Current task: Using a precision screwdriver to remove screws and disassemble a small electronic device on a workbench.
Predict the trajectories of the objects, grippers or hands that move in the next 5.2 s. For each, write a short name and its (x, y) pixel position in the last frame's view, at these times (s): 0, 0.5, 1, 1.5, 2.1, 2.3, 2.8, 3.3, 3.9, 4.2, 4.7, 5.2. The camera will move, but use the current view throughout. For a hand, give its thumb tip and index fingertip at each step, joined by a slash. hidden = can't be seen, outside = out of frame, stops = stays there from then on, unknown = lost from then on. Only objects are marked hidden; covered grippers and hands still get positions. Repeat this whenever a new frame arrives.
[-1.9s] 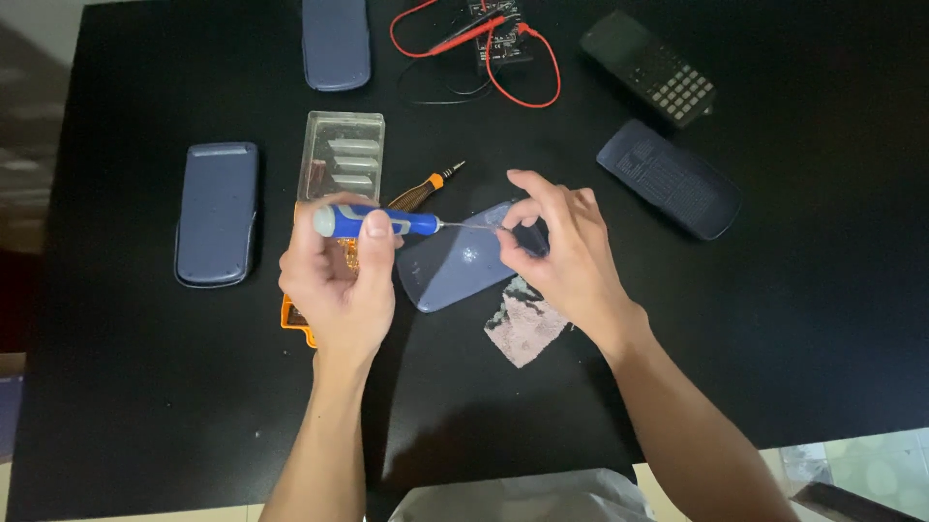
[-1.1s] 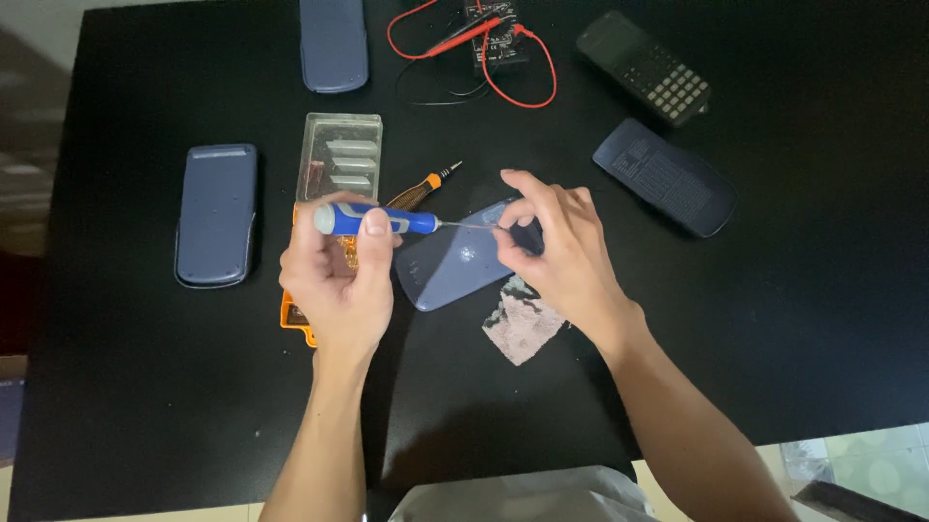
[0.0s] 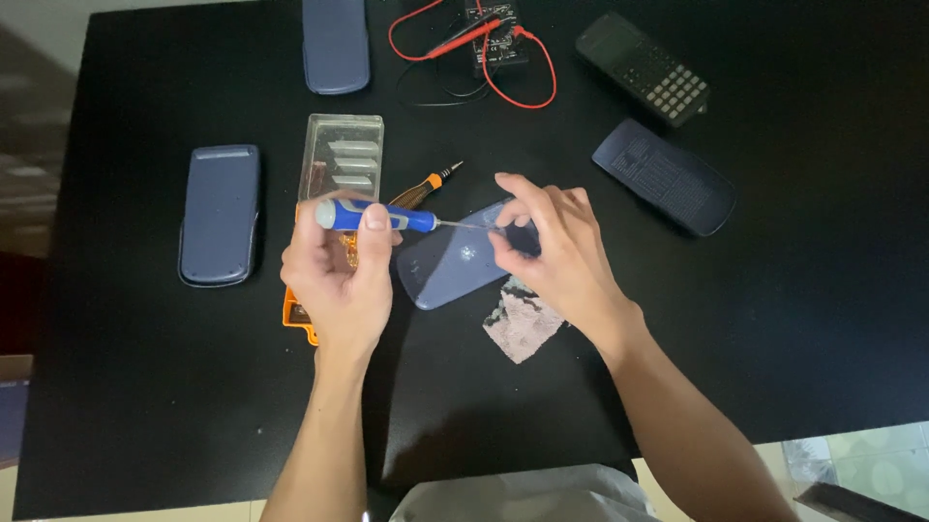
blue and grey precision screwdriver: (401, 219) (391, 216) (391, 216) (395, 219) (559, 173) (572, 179) (569, 184) (569, 183) (570, 184) (568, 193) (560, 199) (565, 232)
left hand: (372, 207)/(369, 199) (355, 200)/(363, 203) (356, 203)/(364, 205) (361, 202)/(371, 207) (587, 173)/(547, 179) (596, 186)/(562, 182) (590, 190)/(559, 188) (592, 193)/(563, 187) (591, 194)/(563, 186) (588, 208)/(559, 202) (604, 213)/(536, 170) (581, 198)/(572, 196)
right hand: (495, 232)/(495, 180) (499, 232)/(494, 183) (497, 232)/(491, 184) (525, 226)/(515, 186) (537, 244)/(538, 233) (544, 249)/(550, 242) (539, 248)/(546, 239) (539, 250)/(547, 241) (539, 249)/(548, 240) (542, 252)/(547, 237) (536, 248)/(527, 235) (543, 245)/(538, 234)

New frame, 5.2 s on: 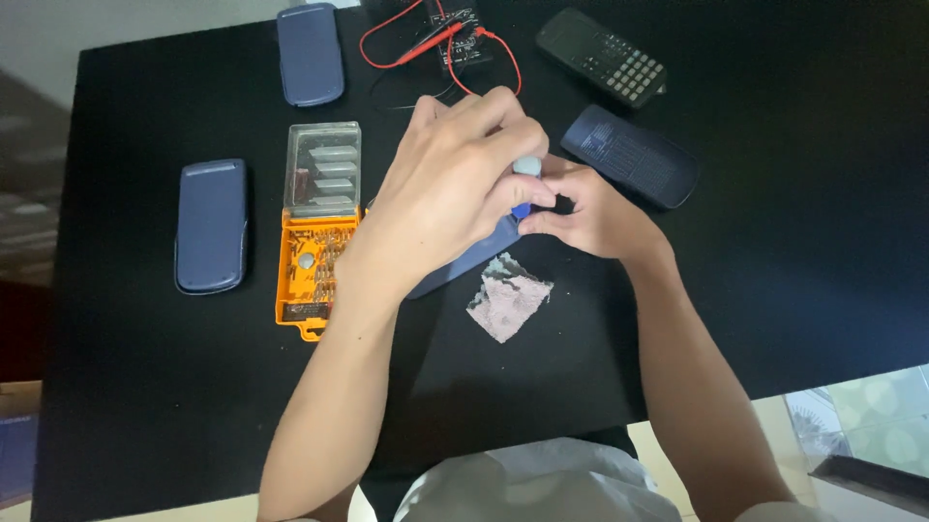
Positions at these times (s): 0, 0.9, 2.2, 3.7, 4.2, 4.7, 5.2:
left hand: (534, 170)/(526, 168) (545, 165)/(540, 163) (547, 165)/(550, 139) (549, 173)/(513, 159) (548, 177)/(542, 185) (557, 176)/(506, 158) (536, 168)/(528, 185)
right hand: (514, 224)/(509, 215) (517, 224)/(525, 215) (514, 219)/(502, 197) (508, 223)/(497, 212) (513, 226)/(512, 214) (505, 225)/(494, 215) (526, 206)/(515, 204)

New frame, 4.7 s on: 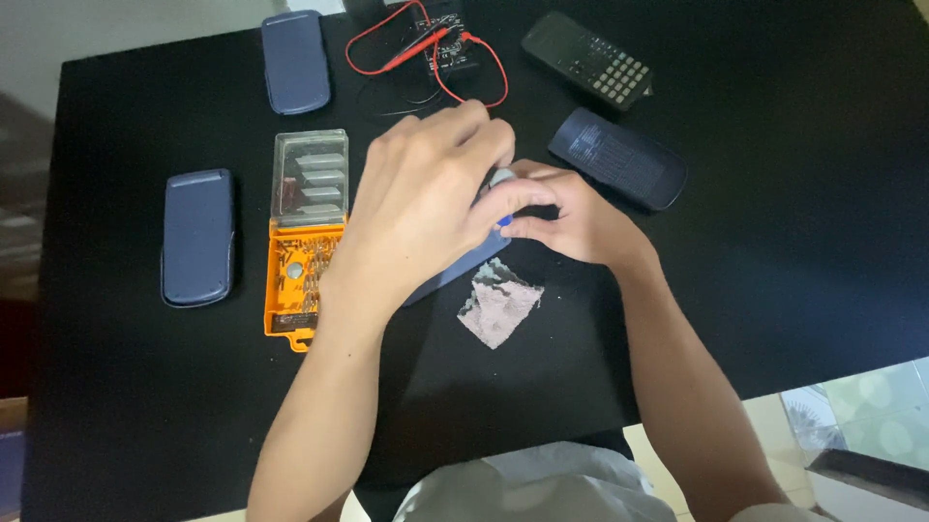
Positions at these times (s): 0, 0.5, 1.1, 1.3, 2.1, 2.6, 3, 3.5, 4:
blue and grey precision screwdriver: (504, 218) (509, 214) (511, 215) (513, 218) (508, 216) (506, 215) (515, 193) (511, 219) (518, 217)
left hand: (543, 182)/(492, 165) (522, 175)/(515, 192) (543, 183)/(499, 163) (532, 182)/(500, 181) (526, 179)/(493, 161) (503, 188)/(505, 179) (539, 208)/(535, 168) (520, 183)/(508, 184) (528, 196)/(534, 185)
right hand: (495, 231)/(483, 221) (516, 211)/(505, 209) (501, 219)/(507, 214) (504, 221)/(499, 216) (500, 228)/(486, 218) (502, 228)/(502, 225) (502, 226)/(520, 228) (502, 230)/(511, 224) (506, 230)/(521, 225)

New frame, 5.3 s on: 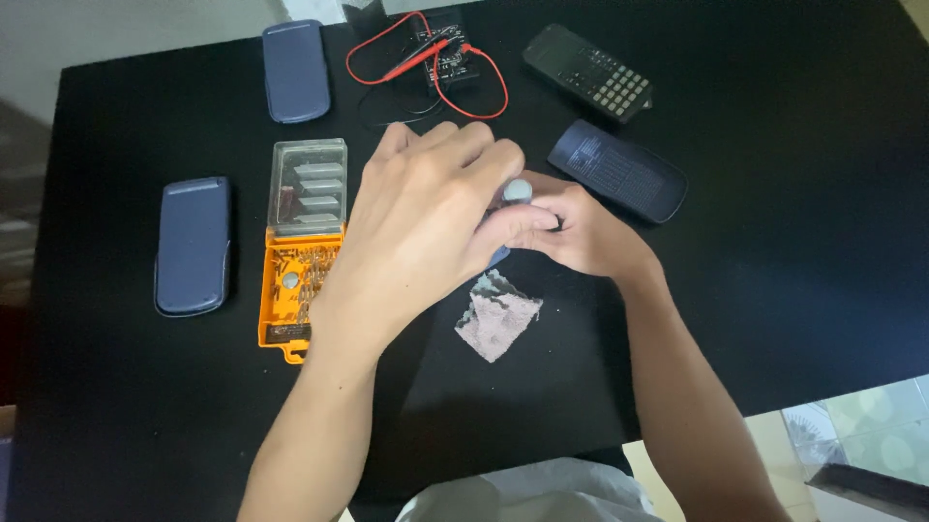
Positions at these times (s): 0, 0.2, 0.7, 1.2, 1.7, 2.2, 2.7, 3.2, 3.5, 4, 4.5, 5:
blue and grey precision screwdriver: (515, 202) (517, 202) (515, 224) (511, 230) (516, 223) (511, 225) (515, 221) (512, 224) (515, 228) (513, 225) (514, 227) (516, 199)
left hand: (551, 210)/(500, 184) (531, 200)/(507, 187) (520, 193)/(519, 200) (537, 189)/(498, 180) (525, 181)/(517, 204) (537, 178)/(497, 167) (518, 179)/(527, 194) (516, 184)/(507, 173) (529, 190)/(532, 191) (538, 183)/(505, 169) (506, 200)/(518, 200) (539, 206)/(538, 171)
right hand: (499, 235)/(498, 231) (503, 244)/(495, 239) (509, 237)/(510, 233) (498, 238)/(494, 239) (511, 238)/(517, 230) (500, 236)/(491, 226) (505, 239)/(503, 228) (502, 233)/(502, 231) (506, 237)/(514, 231) (501, 235)/(488, 223) (507, 242)/(507, 233) (505, 232)/(522, 239)

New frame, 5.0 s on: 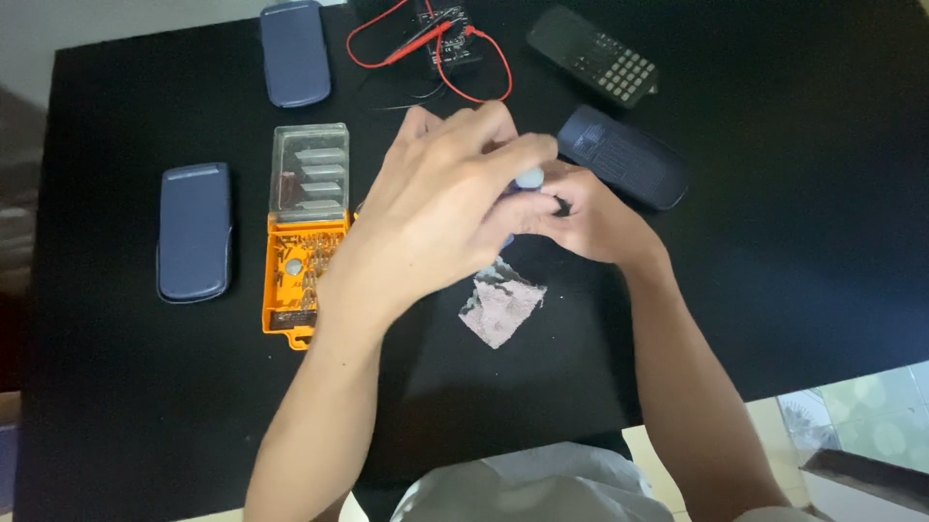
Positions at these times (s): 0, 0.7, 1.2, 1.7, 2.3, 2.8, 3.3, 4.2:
blue and grey precision screwdriver: (523, 188) (516, 211) (516, 213) (522, 220) (520, 219) (523, 183) (519, 207) (524, 216)
left hand: (546, 195)/(545, 159) (522, 169)/(504, 183) (529, 170)/(510, 176) (541, 179)/(519, 183) (539, 181)/(522, 175) (551, 182)/(514, 164) (542, 174)/(494, 176) (495, 192)/(521, 183)
right hand: (509, 222)/(526, 228) (505, 225)/(495, 219) (505, 222)/(494, 221) (504, 229)/(500, 227) (509, 226)/(500, 227) (521, 236)/(514, 233) (523, 236)/(510, 221) (523, 239)/(515, 226)

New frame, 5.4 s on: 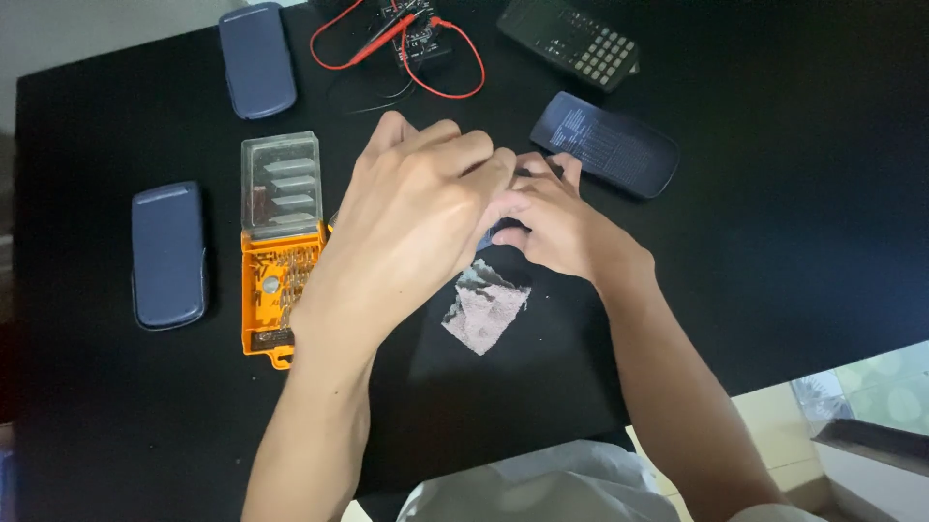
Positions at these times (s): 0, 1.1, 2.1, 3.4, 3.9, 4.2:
left hand: (487, 189)/(487, 186) (512, 197)/(488, 184) (527, 203)/(510, 177) (540, 178)/(510, 179) (554, 176)/(495, 174) (546, 174)/(477, 192)
right hand: (503, 238)/(493, 235) (507, 237)/(494, 226) (526, 220)/(506, 228) (511, 219)/(505, 221) (519, 227)/(507, 216) (505, 236)/(496, 210)

